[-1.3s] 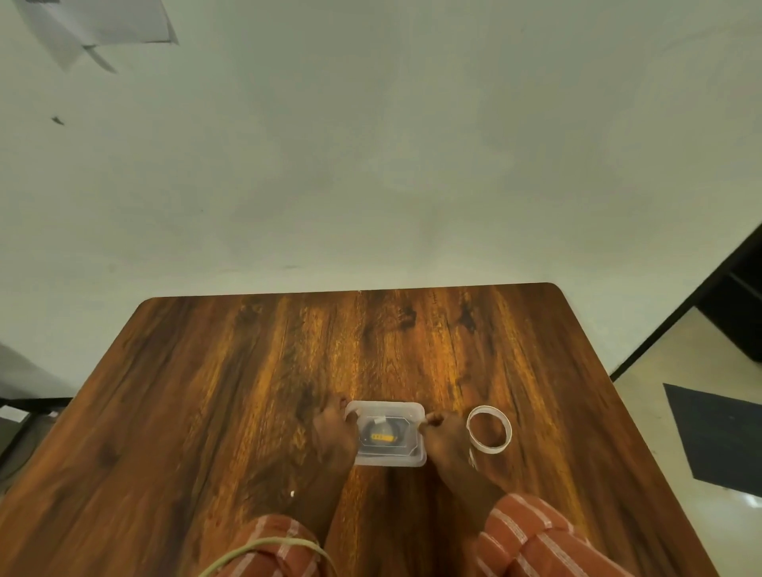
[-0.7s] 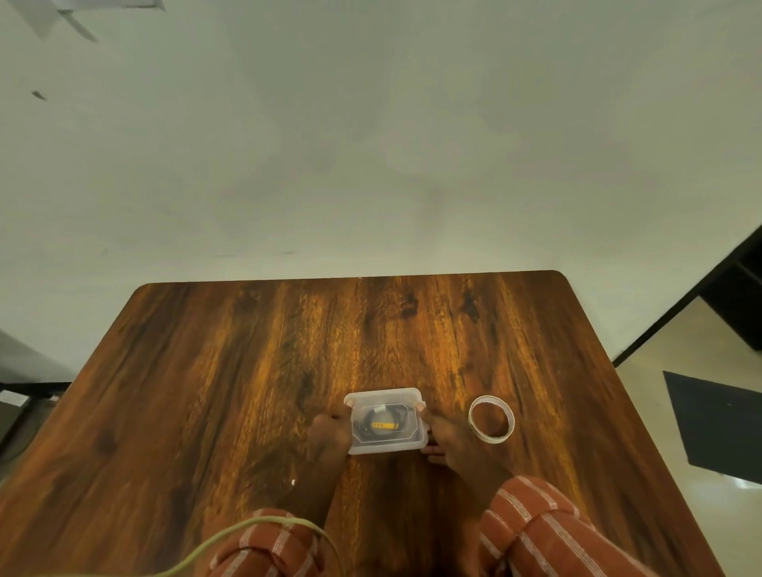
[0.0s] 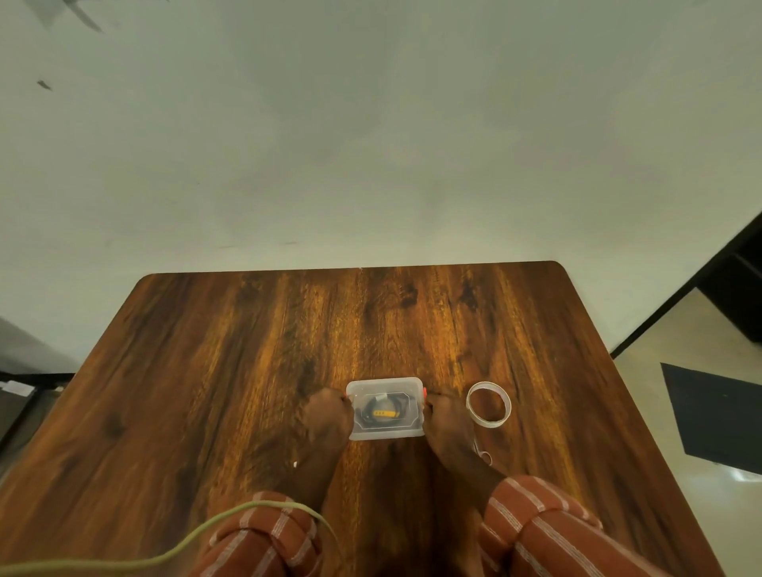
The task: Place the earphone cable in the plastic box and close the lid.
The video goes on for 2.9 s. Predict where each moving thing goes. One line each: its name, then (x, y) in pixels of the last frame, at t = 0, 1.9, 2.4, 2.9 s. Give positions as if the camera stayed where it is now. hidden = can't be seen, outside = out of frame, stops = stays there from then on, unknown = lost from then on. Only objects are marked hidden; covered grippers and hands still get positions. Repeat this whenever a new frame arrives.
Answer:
roll of clear tape: (488, 404) (365, 402) stops
small metal scissors: (480, 451) hidden hidden (452, 405)

